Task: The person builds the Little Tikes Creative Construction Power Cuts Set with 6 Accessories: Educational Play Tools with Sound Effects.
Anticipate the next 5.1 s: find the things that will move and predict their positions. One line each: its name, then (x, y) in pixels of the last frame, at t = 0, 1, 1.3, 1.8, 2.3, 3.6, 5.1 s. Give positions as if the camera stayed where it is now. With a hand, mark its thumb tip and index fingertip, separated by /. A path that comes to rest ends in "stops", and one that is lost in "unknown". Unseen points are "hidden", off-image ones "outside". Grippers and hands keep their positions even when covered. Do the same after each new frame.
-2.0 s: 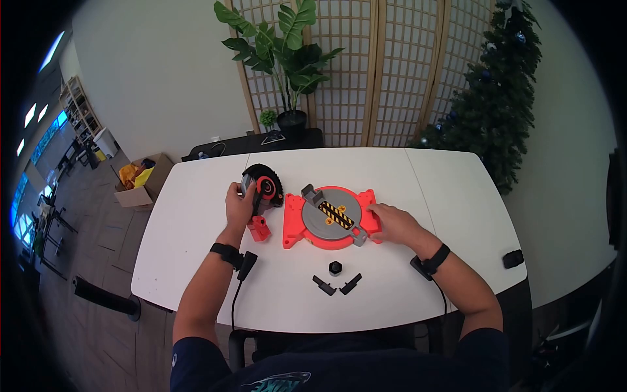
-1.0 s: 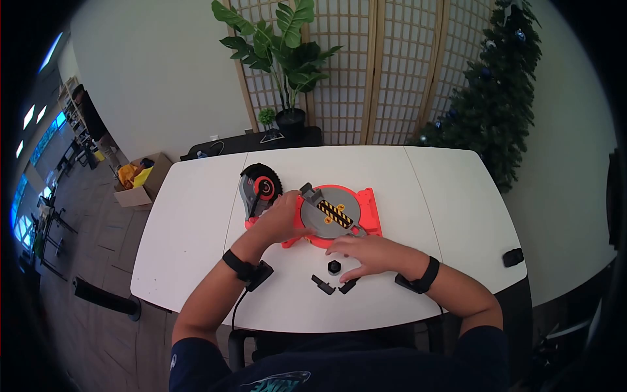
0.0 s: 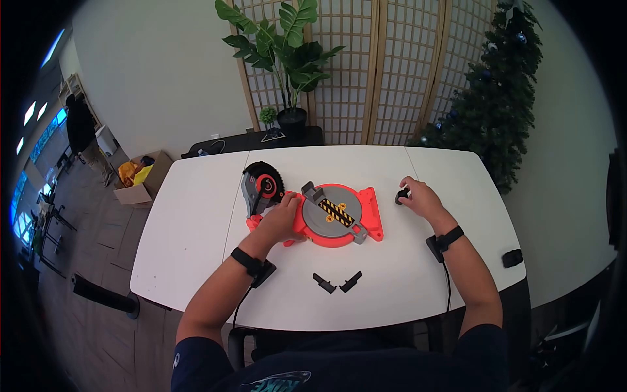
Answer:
red toy saw base with gray turntable: (332, 214) (333, 215) (333, 216) (338, 231) (338, 230) (338, 230) (335, 224)
left hand: (303, 239)/(299, 196) (302, 239)/(298, 195) (302, 239)/(297, 194) (305, 255)/(302, 207) (316, 229)/(303, 200) (338, 205)/(342, 187) (302, 248)/(311, 201)
right hand: (400, 198)/(402, 184) (372, 240)/(358, 193) (372, 236)/(359, 194) (379, 253)/(365, 208) (380, 251)/(364, 204) (380, 251)/(367, 201) (374, 245)/(365, 199)

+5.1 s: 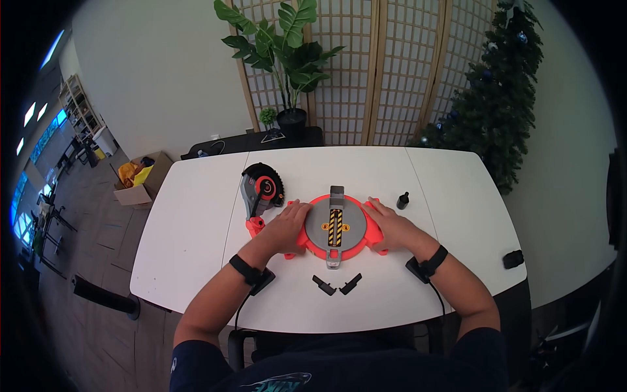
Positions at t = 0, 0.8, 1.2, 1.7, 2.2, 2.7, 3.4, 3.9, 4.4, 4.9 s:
flat black plastic fence piece: (351, 284) (351, 284) (351, 284) (351, 284) (351, 284) (351, 284) (351, 284) (351, 284) (349, 286) (348, 253)
left hand: (302, 250)/(311, 204) (314, 245)/(312, 202) (316, 246)/(310, 201) (317, 247)/(310, 201) (320, 248)/(311, 201) (319, 247)/(312, 201) (319, 249)/(312, 202) (313, 236)/(308, 202) (317, 234)/(315, 212) (325, 238)/(325, 219)
right hand: (374, 247)/(365, 202) (359, 241)/(360, 204) (360, 241)/(360, 204) (362, 239)/(360, 203) (363, 238)/(360, 203) (363, 238)/(360, 203) (362, 239)/(360, 203) (361, 260)/(358, 242) (357, 289)/(354, 277) (349, 258)/(354, 248)

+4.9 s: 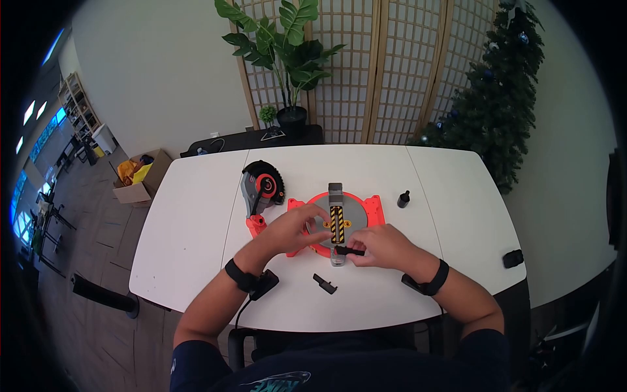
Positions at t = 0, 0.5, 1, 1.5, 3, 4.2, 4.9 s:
flat black plastic fence piece: (350, 251) (342, 229) (342, 215) (343, 210) (366, 211) (366, 217) (366, 217)
left hand: (327, 236)/(327, 217) (334, 232)/(334, 223) (336, 230)/(336, 221) (334, 214)/(333, 196) (305, 251)/(306, 201) (306, 255)/(308, 207) (317, 256)/(320, 233)
right hand: (351, 257)/(356, 247) (347, 229)/(345, 224) (346, 214)/(343, 213) (348, 211)/(341, 202) (372, 208)/(372, 204) (373, 215)/(372, 212) (374, 215)/(373, 211)

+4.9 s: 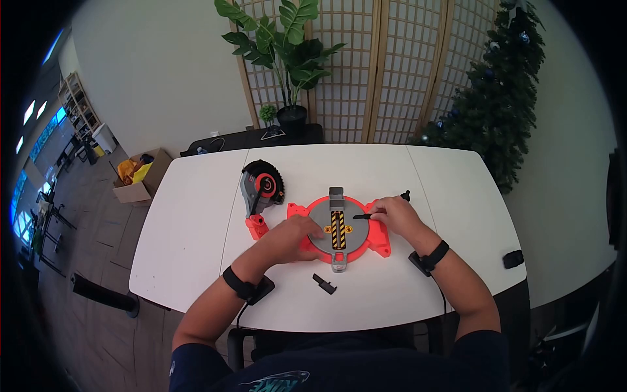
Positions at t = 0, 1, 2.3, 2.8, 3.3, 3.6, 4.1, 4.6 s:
flat black plastic fence piece: (324, 283) (325, 284) (336, 211) (337, 208) (315, 207) (308, 216) stops
left hand: (316, 255)/(319, 233) (319, 286)/(323, 278) (333, 216)/(332, 206) (334, 210)/(336, 210) (306, 207)/(306, 202) (300, 215)/(300, 210) (299, 216)/(301, 212) (301, 221)/(299, 215)
right hand: (374, 214)/(373, 210) (372, 216)/(372, 211) (350, 210)/(346, 201) (343, 227)/(343, 223) (357, 222)/(357, 213) (368, 217)/(365, 210) (374, 210)/(369, 211) (375, 211)/(369, 211)

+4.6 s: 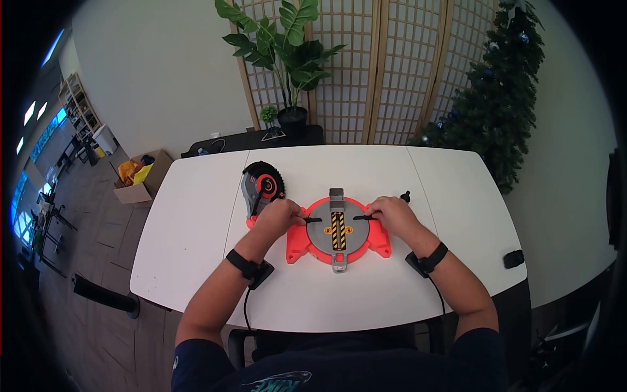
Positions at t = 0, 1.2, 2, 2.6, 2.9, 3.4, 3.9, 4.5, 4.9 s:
black, gray and red toy saw head: (263, 188) (263, 188) (263, 188) (263, 188) (264, 191) (277, 177) (320, 213) (326, 222) (335, 209)
left hand: (302, 221)/(300, 216) (302, 222)/(301, 216) (288, 198)/(278, 183) (254, 186)/(237, 182) (260, 181)/(249, 189) (266, 168)/(260, 168) (304, 206)/(305, 194) (312, 211)/(314, 199) (305, 214)/(295, 189)
right hand: (375, 212)/(369, 211) (376, 212)/(369, 211) (399, 198)/(398, 186) (412, 205)/(411, 196) (407, 201)/(408, 189) (376, 207)/(376, 190) (365, 212)/(355, 190) (357, 241)/(362, 219) (370, 230)/(377, 207)

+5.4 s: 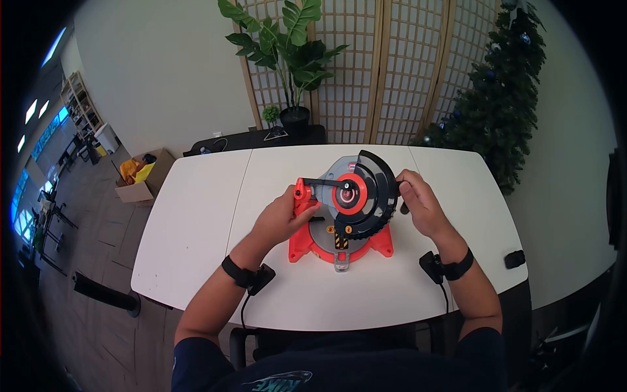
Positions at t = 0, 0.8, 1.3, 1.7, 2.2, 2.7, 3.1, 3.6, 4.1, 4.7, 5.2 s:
black, gray and red toy saw head: (353, 195) (342, 187) (343, 183) (349, 177) (347, 179) (343, 181) (343, 180) (339, 179) (339, 177) (341, 184) (341, 187)
left hand: (318, 206)/(302, 194) (320, 198)/(313, 204) (323, 190)/(318, 184) (332, 191)/(328, 175) (334, 189)/(332, 174) (337, 195)/(333, 171) (336, 202)/(334, 173) (329, 199)/(325, 171) (330, 200)/(336, 172) (323, 210)/(331, 176) (324, 210)/(331, 179)
right hand: (398, 180)/(399, 191) (370, 186)/(386, 188) (359, 181)/(385, 179) (360, 172)/(390, 171) (352, 174)/(379, 168) (345, 177)/(372, 172) (345, 176)/(371, 169) (345, 175)/(370, 166) (348, 158)/(367, 160) (352, 172)/(372, 173) (352, 175)/(373, 177)

